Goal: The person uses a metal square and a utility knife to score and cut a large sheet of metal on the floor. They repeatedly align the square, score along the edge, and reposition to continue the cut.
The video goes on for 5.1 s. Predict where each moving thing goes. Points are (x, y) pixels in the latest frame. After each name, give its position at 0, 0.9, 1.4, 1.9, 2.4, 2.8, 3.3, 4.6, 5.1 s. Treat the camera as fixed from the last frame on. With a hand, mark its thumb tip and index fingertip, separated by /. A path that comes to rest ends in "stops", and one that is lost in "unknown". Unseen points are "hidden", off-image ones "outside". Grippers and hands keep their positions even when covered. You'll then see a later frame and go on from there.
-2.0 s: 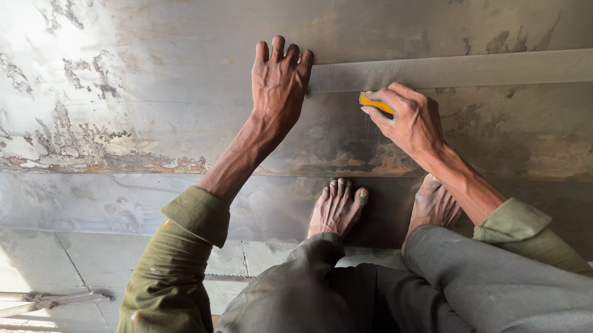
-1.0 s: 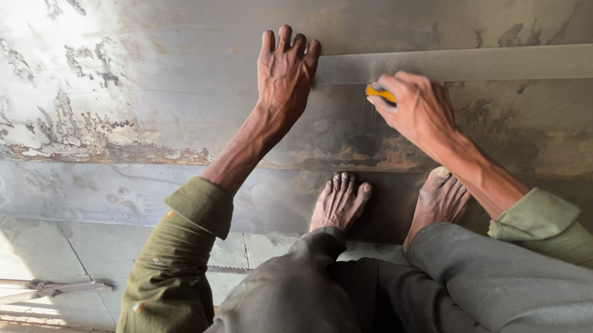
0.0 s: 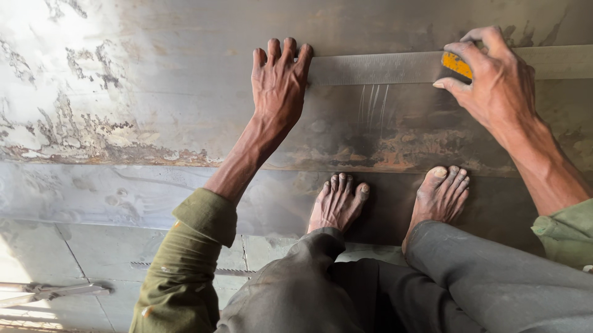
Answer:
L-shaped steel square: (417, 68) (448, 67) (448, 67) (457, 64) (454, 61) (452, 68) (269, 79) (264, 76) (261, 73)
yellow utility knife: (457, 65) (381, 104) (366, 98) (372, 95) (358, 125) outside (363, 39) (353, 29) (350, 38)
left hand: (293, 74)/(301, 52) (295, 76)/(302, 50) (296, 76)/(303, 49) (295, 77)/(304, 51) (296, 75)/(304, 47) (290, 77)/(295, 48) (183, 90)/(166, 72) (178, 91)/(158, 74) (113, 81)/(129, 62)
right hand: (439, 88)/(454, 55) (371, 112)/(372, 96) (359, 105)/(363, 91) (357, 111)/(361, 97) (356, 137)/(359, 123) (523, 58)/(553, 37) (355, 59)/(368, 37) (344, 56)/(365, 32) (350, 69)/(369, 30)

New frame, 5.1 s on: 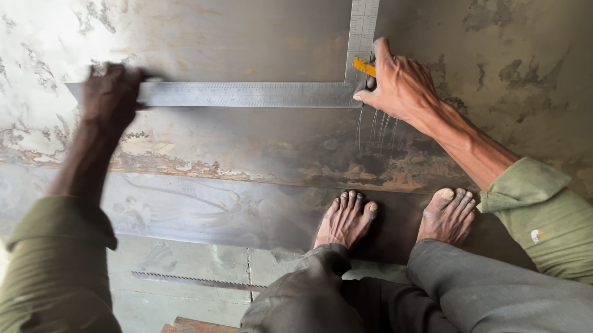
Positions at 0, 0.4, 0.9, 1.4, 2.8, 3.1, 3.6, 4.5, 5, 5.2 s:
L-shaped steel square: (278, 94) (281, 96) (285, 99) (347, 94) (442, 70) (467, 55) (425, 58) (431, 64) (422, 65) (422, 66)
yellow utility knife: (365, 68) (370, 72) (368, 98) (436, 102) (578, 127) (377, 99) (355, 93) (345, 139) (357, 89) (355, 92)
left hand: (139, 94)/(155, 78) (97, 92)/(100, 90) (103, 99)/(108, 94) (156, 82)/(153, 58) (277, 89)/(284, 69) (273, 85)/(283, 55) (276, 81)/(283, 53) (280, 75)/(290, 48) stops
right hand: (363, 95)/(383, 61) (368, 94)/(386, 70) (376, 95)/(381, 94) (448, 106)/(450, 85) (530, 131)/(541, 113) (376, 106)/(376, 86) (349, 100)/(350, 84) (336, 134)/(335, 128) (353, 99)/(355, 87) (346, 114)/(352, 108)

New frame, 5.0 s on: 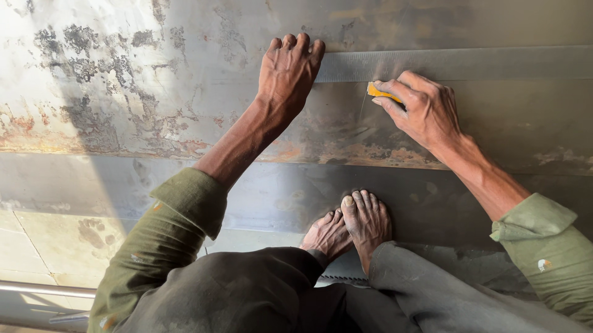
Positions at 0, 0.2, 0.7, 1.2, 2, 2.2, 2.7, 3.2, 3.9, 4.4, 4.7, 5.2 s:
L-shaped steel square: (459, 64) (459, 66) (465, 69) (457, 66) (449, 64) (445, 65) (448, 64) (459, 60) (421, 60) (419, 56) (413, 59) (415, 60)
yellow utility knife: (384, 93) (381, 95) (378, 99) (378, 96) (382, 95) (381, 94) (381, 92) (409, 96) (486, 58) (490, 54) (484, 60) (482, 64)
left hand: (296, 76)/(308, 49) (298, 76)/(309, 49) (297, 79)/(307, 50) (297, 74)/(308, 49) (298, 74)/(309, 45) (299, 72)/(309, 44) (299, 70)/(309, 44) (298, 70)/(307, 49) (300, 75)/(303, 44) (295, 70)/(301, 39) (290, 57)/(300, 37) (292, 58)/(301, 44)
right hand: (378, 103)/(381, 90) (370, 120)/(377, 114) (375, 108)/(376, 92) (372, 103)/(375, 90) (375, 104)/(376, 90) (374, 100)/(377, 89) (375, 99)/(379, 88) (406, 114)/(412, 89) (465, 83)/(488, 52) (467, 81)/(491, 51) (463, 83)/(488, 57) (463, 84)/(488, 56)

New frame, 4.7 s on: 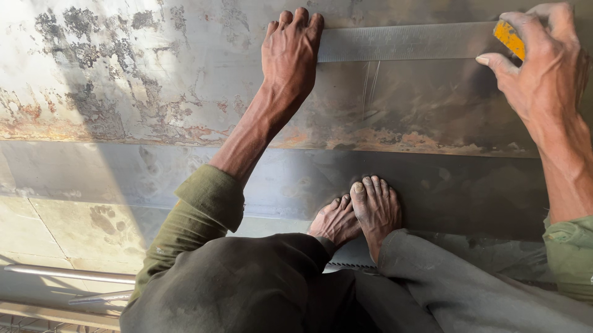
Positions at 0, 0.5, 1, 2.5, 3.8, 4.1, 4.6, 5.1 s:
L-shaped steel square: (431, 42) (433, 43) (432, 40) (463, 37) (452, 48) (461, 47) (451, 47) (449, 45)
yellow utility knife: (510, 40) (508, 45) (510, 44) (375, 89) (381, 78) (369, 156) (378, 82) (368, 78)
left hand: (299, 44)/(310, 22) (302, 44)/(311, 29) (302, 46)/(313, 23) (307, 48)/(316, 23) (310, 48)/(319, 27) (308, 50)/(317, 25) (310, 51)/(321, 28) (310, 50)/(323, 16)
right hand: (486, 67)/(514, 36) (486, 67)/(515, 35) (489, 64)/(517, 32) (368, 102)/(367, 86) (374, 86)/(378, 73) (365, 153)/(361, 144) (367, 91)/(368, 73) (361, 86)/(363, 71)

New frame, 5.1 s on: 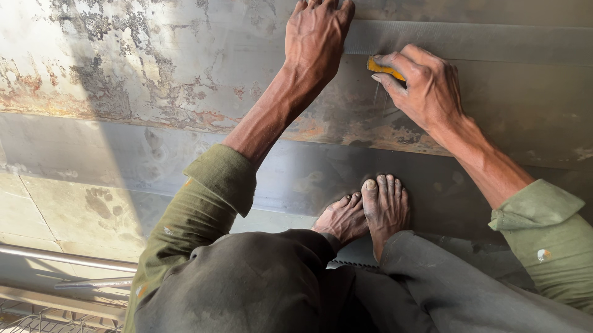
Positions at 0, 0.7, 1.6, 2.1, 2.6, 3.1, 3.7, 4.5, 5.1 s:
L-shaped steel square: (473, 42) (481, 43) (513, 50) (252, 34) (283, 53) (324, 78) (370, 66) (364, 60) (359, 67)
yellow utility knife: (386, 69) (392, 73) (435, 111) (545, 85) outside (458, 113) (312, 183) (486, 26) (474, 42)
left hand: (326, 35)/outside (329, 40)/(343, 14) (316, 75)/(317, 29) (248, 112)/(237, 92) (133, 121)/(112, 108) (121, 70)/(125, 56) (183, 75)/(195, 42) (169, 67)/(173, 38) (167, 68)/(174, 41)
right hand: (378, 78)/(382, 62) (384, 83)/(385, 65) (432, 114)/(436, 102) (529, 89)/(538, 77) outside (453, 128)/(458, 112) (307, 198)/(311, 171) (460, 58)/(489, 33) (452, 72)/(485, 43)

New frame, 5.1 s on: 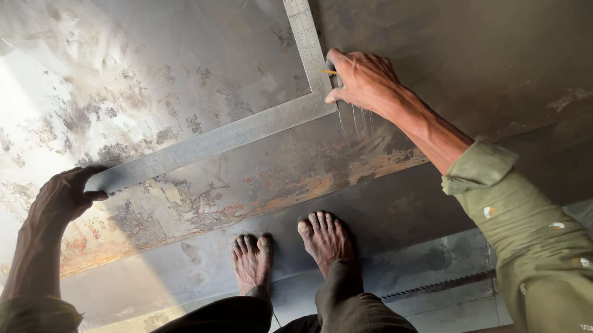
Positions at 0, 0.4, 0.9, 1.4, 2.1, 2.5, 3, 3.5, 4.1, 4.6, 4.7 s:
L-shaped steel square: (261, 125) (262, 124) (264, 118) (266, 111) (299, 94) (304, 82) (316, 71) (310, 93) (289, 99) stops
yellow utility knife: (330, 72) (326, 75) (325, 72) (333, 79) (374, 54) (401, 44) (266, 137) (240, 139) (235, 141) (241, 140) (243, 138)
left hand: (106, 196)/(106, 171) (93, 189)/(105, 171) (93, 178)/(104, 168) (111, 168)/(120, 155) (135, 151)/(140, 139) (149, 144)/(148, 133) (173, 125)/(165, 121) (176, 133)/(171, 119) (163, 131)/(165, 118) (167, 128)/(169, 122) (165, 125)/(168, 119)
right hand: (328, 100)/(339, 69) (332, 103)/(341, 69) (330, 89)/(343, 72) (344, 73)/(348, 73) (376, 74)/(379, 50) (394, 62)/(409, 43) (265, 146)/(254, 128) (235, 150)/(230, 135) (235, 147)/(229, 134) (241, 151)/(233, 137) (243, 147)/(238, 135)

